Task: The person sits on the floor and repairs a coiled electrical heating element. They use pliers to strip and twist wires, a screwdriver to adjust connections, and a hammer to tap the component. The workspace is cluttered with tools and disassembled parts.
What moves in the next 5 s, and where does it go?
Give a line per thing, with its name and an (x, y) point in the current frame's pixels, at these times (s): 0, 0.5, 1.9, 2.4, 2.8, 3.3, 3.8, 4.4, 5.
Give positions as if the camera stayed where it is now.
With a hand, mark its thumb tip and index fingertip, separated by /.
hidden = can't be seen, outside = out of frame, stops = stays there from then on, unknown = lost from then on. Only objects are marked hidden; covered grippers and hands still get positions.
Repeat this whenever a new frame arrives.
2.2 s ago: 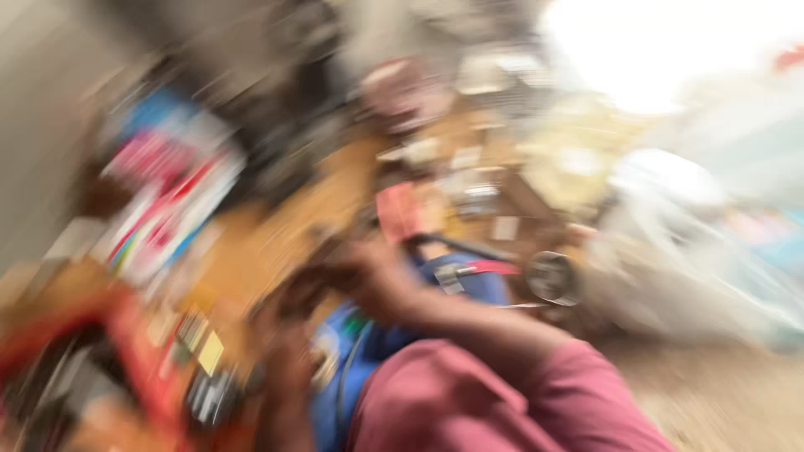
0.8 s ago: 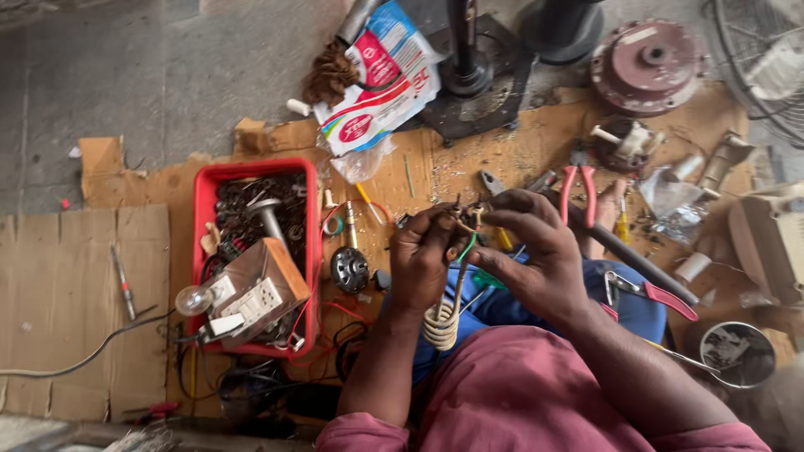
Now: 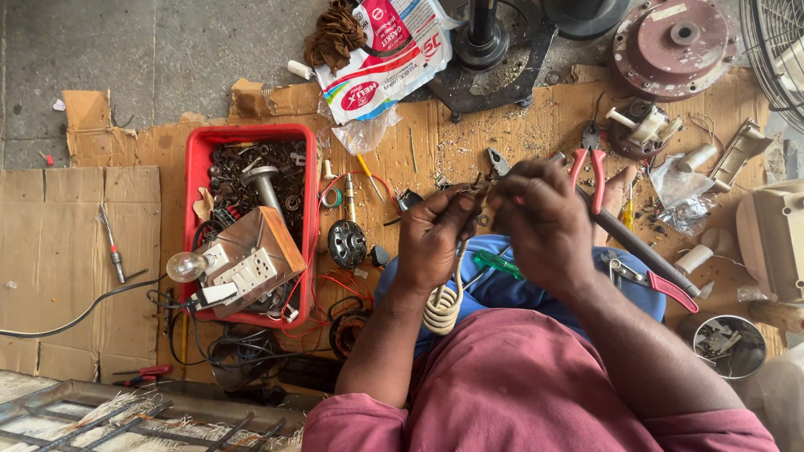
coiled heating element: (450, 274) (454, 279) (423, 232) (413, 182) (413, 189) (408, 230) (414, 256) (408, 256) (419, 255)
large pliers with coral-red handles: (589, 163) (589, 163) (603, 143) (545, 233) (487, 235) (491, 224) (472, 230) (463, 243) (470, 214)
left hand: (471, 200)/(482, 188) (470, 187)/(481, 178) (412, 208)/(418, 188) (415, 189)/(415, 169) (417, 198)/(415, 174) (427, 194)/(424, 171) (406, 189)/(416, 180) (389, 200)/(398, 193) (425, 178)/(424, 165)
right hand: (494, 205)/(496, 194) (500, 189)/(502, 178) (589, 142)/(591, 160) (566, 296)/(553, 275) (513, 301)/(498, 278) (517, 286)/(510, 274) (521, 307)/(505, 299) (528, 311)/(512, 299) (496, 293)/(478, 275)

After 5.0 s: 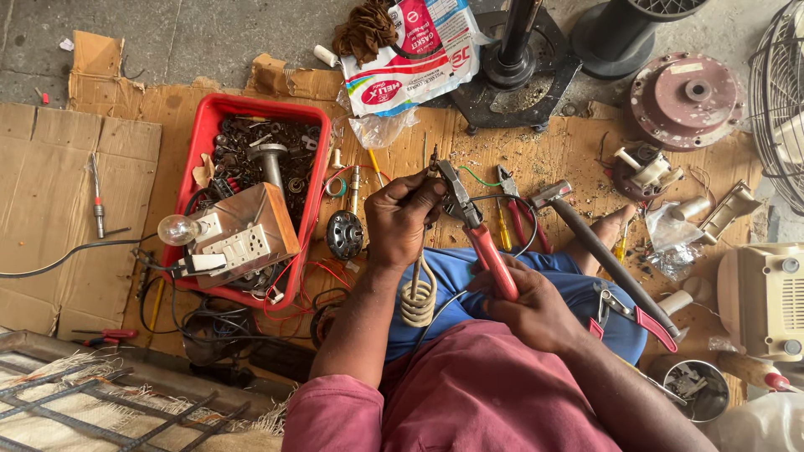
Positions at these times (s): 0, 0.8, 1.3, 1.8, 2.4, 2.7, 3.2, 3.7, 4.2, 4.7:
coiled heating element: (421, 261) (420, 262) (408, 254) (410, 255) (383, 271) (391, 264) (404, 251) (447, 287) (432, 272) (422, 262)
large pliers with coral-red handles: (476, 230) (467, 222) (468, 231) (482, 230) (498, 272) (538, 248) (499, 248) (508, 250) stops
left hand: (440, 187)/(441, 175) (425, 174)/(427, 169) (388, 179)/(393, 171) (389, 185)/(405, 183) (368, 190)/(359, 168) (389, 176)/(384, 159) (410, 216)/(403, 196) (485, 233)/(476, 229) (458, 217)/(451, 207) (430, 204)/(431, 192)
right hand: (488, 310)/(472, 290) (491, 299)/(481, 287) (497, 316)/(484, 296) (513, 314)/(502, 297) (522, 343)/(510, 316) (531, 303)/(534, 298) (480, 264)/(501, 266) (541, 266)/(543, 258) (512, 260)/(516, 253) (491, 256)/(515, 251)

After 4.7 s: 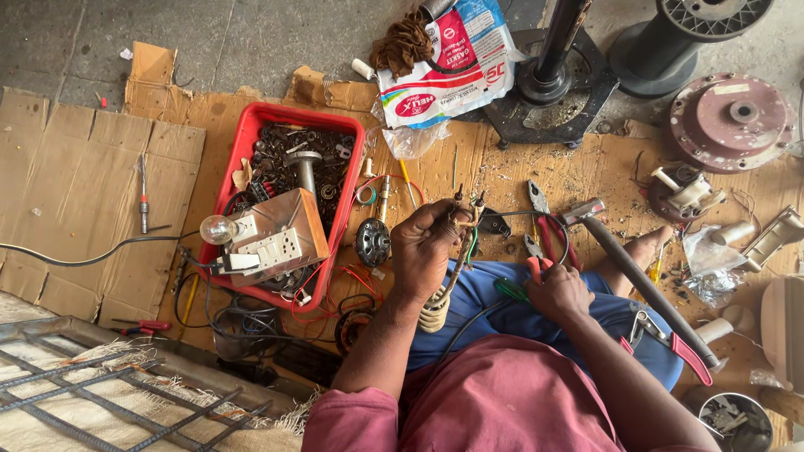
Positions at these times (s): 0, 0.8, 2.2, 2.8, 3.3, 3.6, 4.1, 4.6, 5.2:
coiled heating element: (450, 276) (452, 277) (456, 264) (468, 253) (476, 254) (478, 254) (479, 251) (479, 253) (471, 252)
large pliers with coral-red handles: (536, 264) hidden (539, 268) (579, 261) (557, 238) (538, 231) (541, 223) (537, 219) (522, 228)
left hand: (461, 218)/(462, 206) (456, 198)/(463, 191) (465, 207)/(468, 192) (485, 201)/(484, 187) (504, 180)/(496, 170) (505, 173)/(495, 164) (507, 171)/(499, 163) (507, 174)/(500, 158) (493, 169)/(491, 151)
right hand: (518, 273)/(544, 270) (471, 260)/(473, 217) (525, 246)/(559, 249) (566, 250)/(575, 223) (542, 295)/(544, 269) (521, 288)/(523, 260) (525, 281)/(529, 255) (529, 282)/(524, 267) (523, 303)/(507, 291)

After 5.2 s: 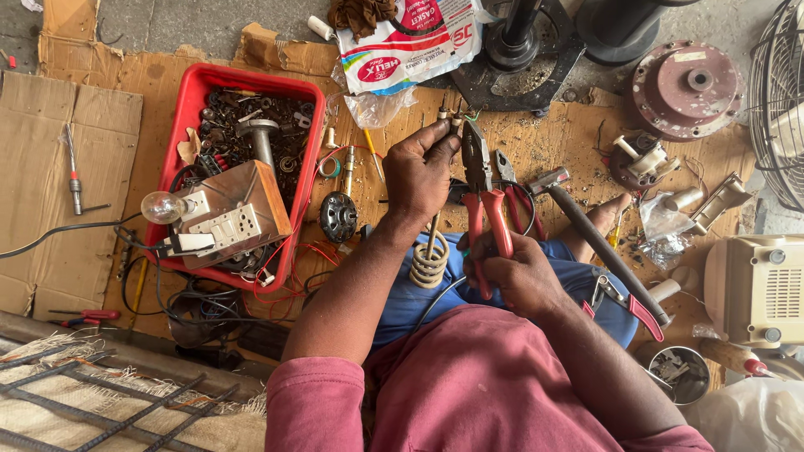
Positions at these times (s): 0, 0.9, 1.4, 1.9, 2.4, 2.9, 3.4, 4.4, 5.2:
coiled heating element: (435, 223) (442, 226) (435, 222) (428, 218) (435, 225) (400, 289) (393, 297) (371, 286) (367, 284)
large pliers with coral-red handles: (484, 197) (492, 192) (432, 220) (523, 225) (525, 232) stops
orange hacksaw blade: hidden hidden hidden hidden hidden hidden hidden (593, 340) (503, 283)
left hand: (456, 138)/(453, 119) (456, 144)/(455, 126) (402, 123)/(415, 108) (428, 151)/(435, 140) (424, 154)/(435, 152) (442, 222)/(449, 224) (438, 222)/(442, 220) (436, 238)/(434, 229) (435, 234)/(430, 229)
right hand: (486, 272)/(470, 261) (483, 263)/(478, 245) (445, 281)/(437, 262) (512, 261)/(520, 247) (700, 310)/(698, 301) (620, 329)/(633, 330) (629, 323)/(635, 323) (586, 254)/(580, 238) (461, 250)/(463, 252)

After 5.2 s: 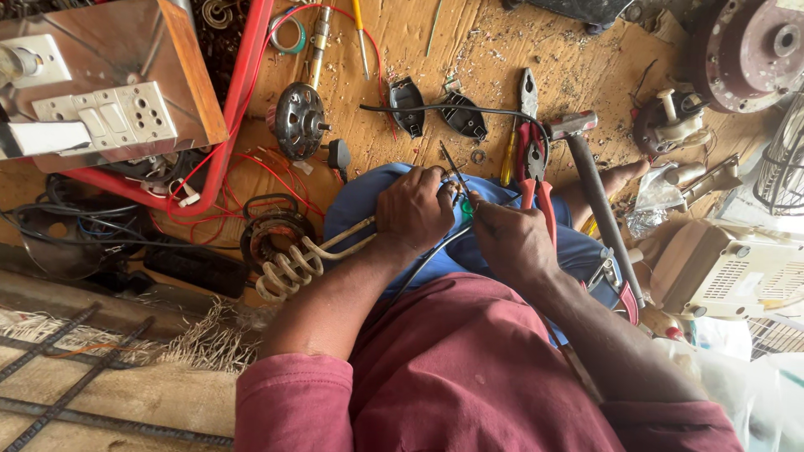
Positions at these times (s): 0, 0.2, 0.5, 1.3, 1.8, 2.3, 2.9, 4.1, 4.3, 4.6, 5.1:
coiled heating element: (349, 235) (348, 239) (353, 241) (359, 248) (359, 247) (360, 247) (361, 246) (368, 215) stops
orange hacksaw blade: (518, 264) (495, 250) (501, 255) (562, 293) (540, 284) (513, 268) (552, 290) (557, 272) (555, 277) (553, 289) (516, 259)
left hand: (447, 187)/(440, 177) (438, 183)/(437, 177) (445, 187)/(445, 186) (451, 191)/(451, 185) (450, 193)/(451, 187) (452, 194)/(449, 193) (454, 185)/(450, 171) (451, 209)/(436, 196) stops
right hand: (475, 214)/(475, 214) (465, 199)/(455, 175) (466, 209)/(459, 181) (523, 235)/(519, 218) (496, 238)/(486, 208) (477, 215)/(465, 188) (543, 225)/(532, 201) (544, 229)/(543, 191) (538, 245)/(528, 214) (530, 256)/(516, 226) (505, 228)/(490, 191)

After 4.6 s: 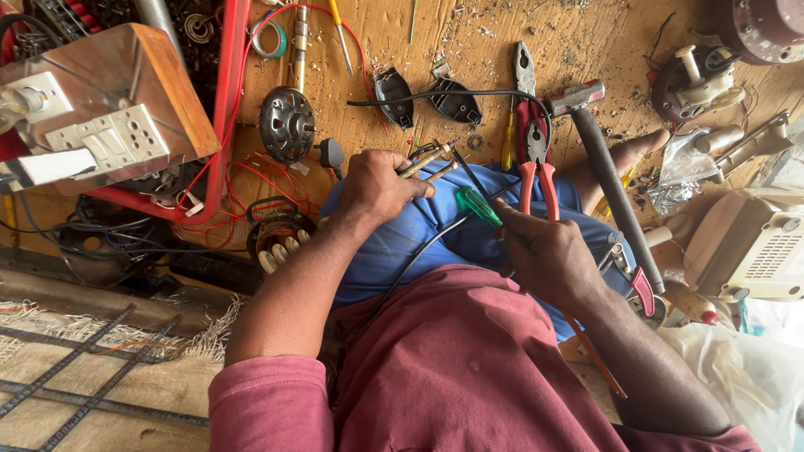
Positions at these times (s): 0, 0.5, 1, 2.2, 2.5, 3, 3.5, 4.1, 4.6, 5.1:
coiled heating element: (349, 203) (350, 206) (349, 208) (356, 199) (367, 198) (376, 212) (397, 229) (425, 228) (437, 235) (442, 237)
orange hacksaw blade: (538, 267) (501, 238) (538, 264) (520, 249) (552, 269) (622, 272) (563, 270) (577, 280) (588, 294) (582, 291)
left hand: (432, 192)/(415, 179) (431, 190)/(419, 176) (434, 191)/(419, 178) (437, 195)/(423, 179) (437, 181)/(416, 167) (428, 181)/(416, 179) (439, 173)/(423, 173) (465, 174)/(448, 176) (489, 177)/(468, 182) (495, 175)/(476, 172)
right hand: (512, 234)/(497, 203) (487, 206)/(469, 168) (489, 220)/(468, 184) (500, 224)/(481, 186) (506, 238)/(484, 198) (601, 251)/(605, 224) (554, 215)/(541, 175) (575, 215)/(557, 160) (593, 226)/(566, 171) (584, 223)/(562, 166)

